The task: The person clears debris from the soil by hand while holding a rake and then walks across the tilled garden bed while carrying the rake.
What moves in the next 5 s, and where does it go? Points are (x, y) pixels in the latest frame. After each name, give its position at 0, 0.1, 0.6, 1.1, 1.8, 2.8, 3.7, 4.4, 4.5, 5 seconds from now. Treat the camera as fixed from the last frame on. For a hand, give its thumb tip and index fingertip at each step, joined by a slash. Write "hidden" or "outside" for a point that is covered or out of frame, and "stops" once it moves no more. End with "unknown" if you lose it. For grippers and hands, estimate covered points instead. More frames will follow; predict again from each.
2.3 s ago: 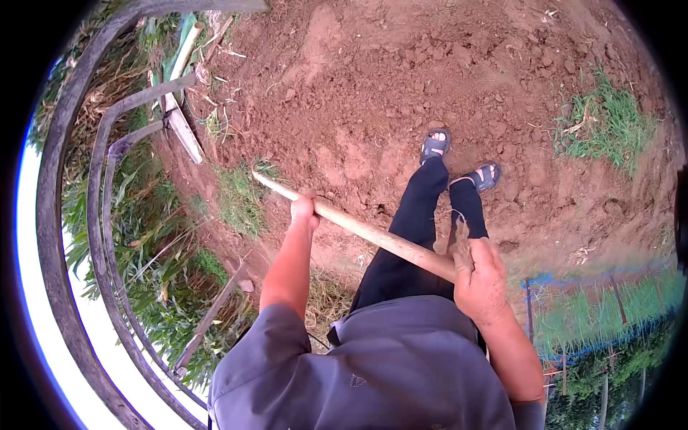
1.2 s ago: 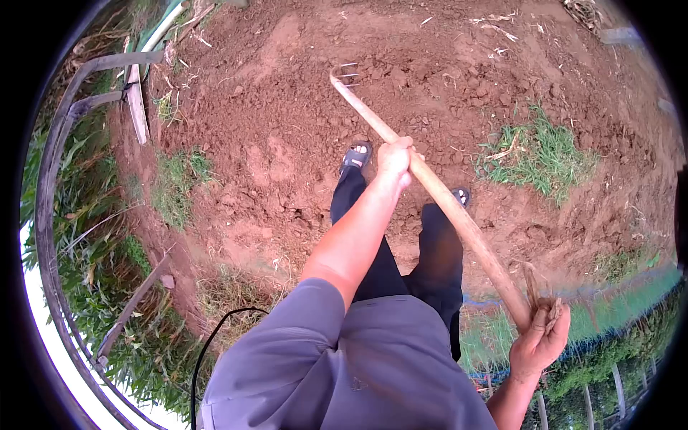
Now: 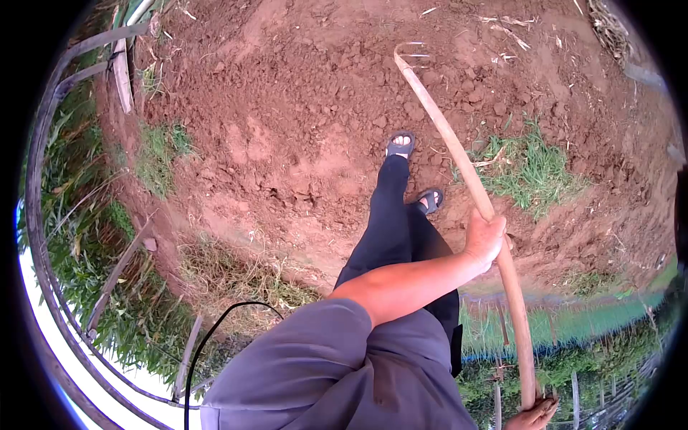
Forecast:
wooden-handled pronged rake: (480, 199) (496, 198) (489, 169) (444, 178) (398, 141) (416, 141) (438, 150) (449, 156) (447, 156) (442, 155)
bunch of dry stalks and roots: (546, 404) (564, 416) (605, 276) (558, 204) (425, 88) (476, 120) (463, 136) (473, 135) (472, 134) (478, 130)
left hand: (504, 218)/(496, 215) (522, 223)/(511, 219) (477, 145)/(475, 150) (452, 174)/(447, 175) (463, 160)/(461, 160) stops
right hand: (549, 398)/(546, 393) (565, 409)/(563, 403) (608, 282)/(608, 274) (553, 208)/(553, 206) (426, 89)/(429, 91) (472, 125)/(478, 125) (465, 131)/(464, 129) (470, 134)/(468, 125) (473, 131)/(472, 127) (479, 129)/(481, 125)

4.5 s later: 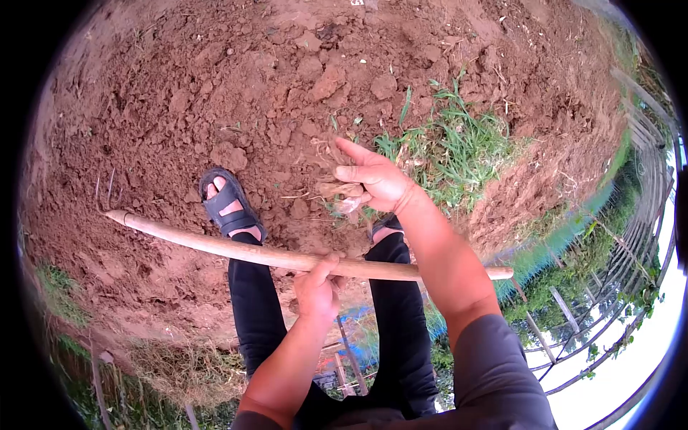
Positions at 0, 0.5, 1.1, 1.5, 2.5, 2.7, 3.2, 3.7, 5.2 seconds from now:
wooden-handled pronged rake: (296, 261) (286, 259) (278, 260) (269, 262) (243, 256) (228, 254) (198, 256) (275, 269) (569, 312)
bunch of dry stalks and roots: (337, 177) (348, 156) (336, 195) hidden hidden hidden hidden hidden hidden
small green weed sprigs: hidden (329, 122) (329, 122) (339, 122) (271, 114) (264, 64) (284, 139) hidden hidden
left hand: (333, 256)/(326, 252) (332, 255)/(326, 250) (332, 259)/(325, 253) (331, 262)/(327, 258) (331, 260)/(327, 258) (329, 263)/(327, 262) (222, 254)/(226, 245) (276, 265)/(257, 246) (581, 294)/(576, 294)
right hand: (335, 177)/(335, 154) (348, 159)/(353, 139) (340, 186)/(343, 180) (340, 128)/(352, 129) (269, 126)/(270, 111) (268, 79)/(267, 48) (304, 134)/(288, 122) (440, 382)/(443, 371) (618, 398)/(619, 391)

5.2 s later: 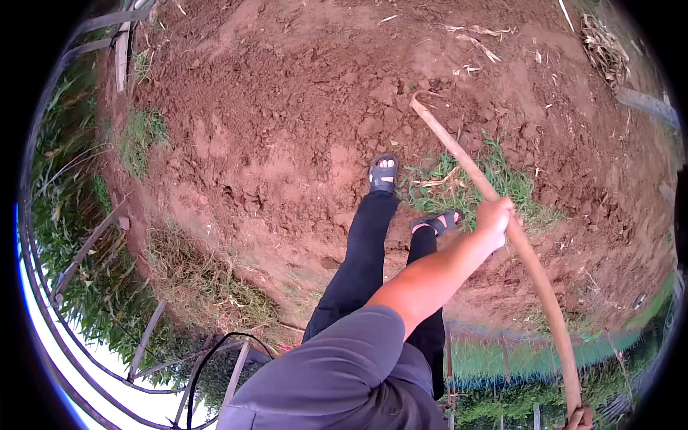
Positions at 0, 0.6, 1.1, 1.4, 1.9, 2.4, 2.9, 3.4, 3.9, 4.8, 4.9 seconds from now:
wooden-handled pronged rake: (507, 220) (318, 231) (381, 226) (417, 223) (286, 247) (337, 260) (391, 273) (440, 338) (406, 302) (247, 266) (229, 264)
left hand: (514, 206)/(511, 207) (273, 178)/(273, 180) unknown
right hand: (575, 415)/(576, 415) (442, 319)/(457, 310) unknown

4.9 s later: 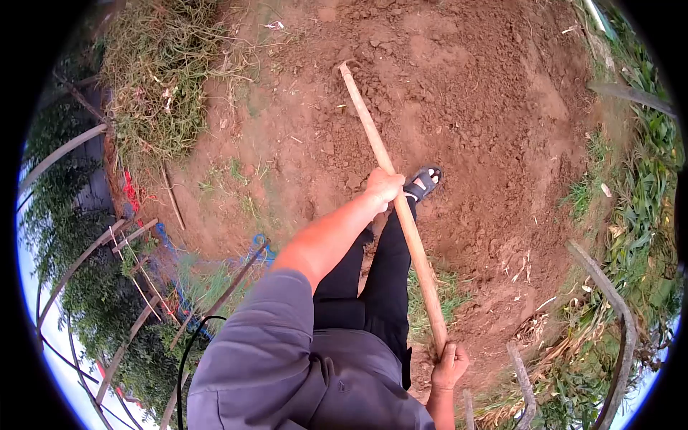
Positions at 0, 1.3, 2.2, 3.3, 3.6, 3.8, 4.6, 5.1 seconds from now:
wooden-handled pronged rake: (400, 201) (397, 98) (377, 57) outside (406, 36) outside outside outside
left hand: (401, 181)/(397, 183) (422, 110)/(416, 116) (389, 59)/(385, 60) outside (424, 35)/(415, 40) outside outside outside
right hand: (452, 344)/(443, 348) (482, 326)/(460, 340) (413, 271)/(394, 285) (353, 110)/(331, 120) (481, 408)/(418, 405) (524, 53)/(494, 73) (299, 56)/(295, 77) (310, 18)/(324, 26)

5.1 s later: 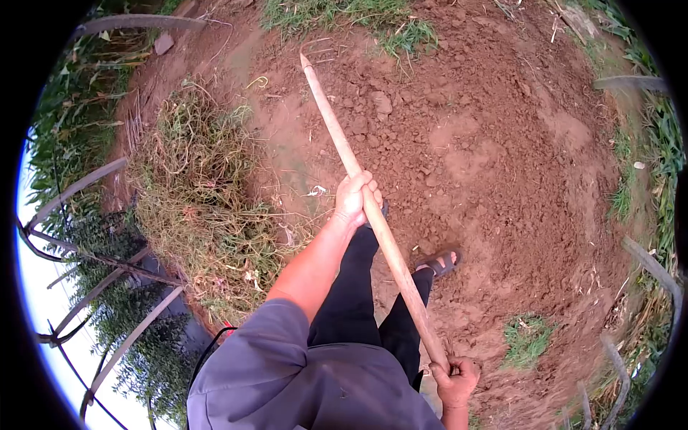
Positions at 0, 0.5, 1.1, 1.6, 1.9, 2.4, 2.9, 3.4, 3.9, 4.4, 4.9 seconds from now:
wooden-handled pronged rake: (374, 213) (414, 239) (349, 136) (328, 162) (321, 103) (355, 120) (357, 84) (306, 82) (310, 89) (303, 85) (304, 85)
left hand: (370, 175)/(369, 179) (428, 243)/(427, 241) (364, 139)/(355, 140) (345, 170)/(339, 172) (328, 95)/(321, 98) (368, 125)/(363, 126) (370, 89)/(364, 91) (310, 72)/(307, 74) (311, 77)/(313, 79) (311, 87)/(312, 88) (307, 88)/(311, 87)
right hand: (437, 365)/(447, 366) (450, 416)/(461, 411) (374, 263)/(371, 279) (394, 318)/(403, 319) (388, 212)/(395, 214) (426, 246)/(434, 248) (407, 200)/(420, 205) (295, 241)/(307, 249) (359, 174)/(378, 175) (346, 49)/(352, 51) (341, 70)/(349, 67)

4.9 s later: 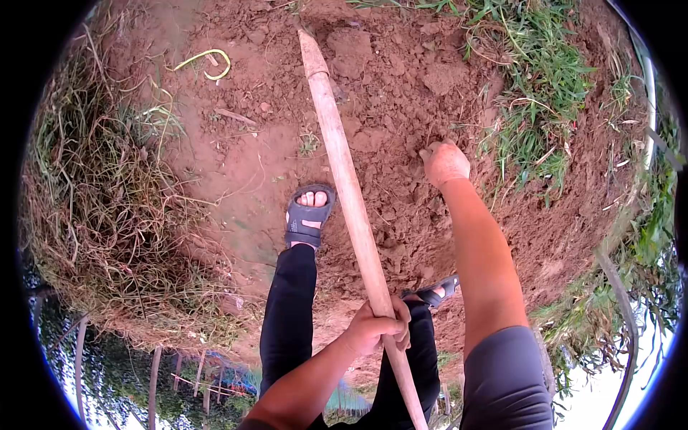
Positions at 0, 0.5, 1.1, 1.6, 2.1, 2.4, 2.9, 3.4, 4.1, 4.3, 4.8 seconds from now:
wooden-handled pronged rake: (357, 220) (362, 229) (362, 234) (362, 237) (366, 248) (392, 283) (425, 425) outside (532, 206) (519, 131) hidden
dirt-covered dry husk: (429, 152) (457, 225) (439, 241) (390, 189) (510, 262) (502, 293) (516, 400) (535, 412) (532, 392) (531, 386) (527, 367)
left hand: (399, 329)/(405, 320) (401, 323)/(409, 315) (400, 322)/(407, 313) (399, 321)/(407, 312) (398, 306)/(416, 291) (399, 265)/(425, 227) (419, 403)/(404, 398) unknown
right hand: (422, 154)/(435, 150) (450, 212)/(448, 216) (438, 237)/(444, 227) (376, 219)/(378, 218) (543, 279)/(521, 265) (501, 306)/(502, 304) (518, 408)/(518, 401) outside/(532, 420) outside outside/(471, 427) (498, 429)/(509, 424)

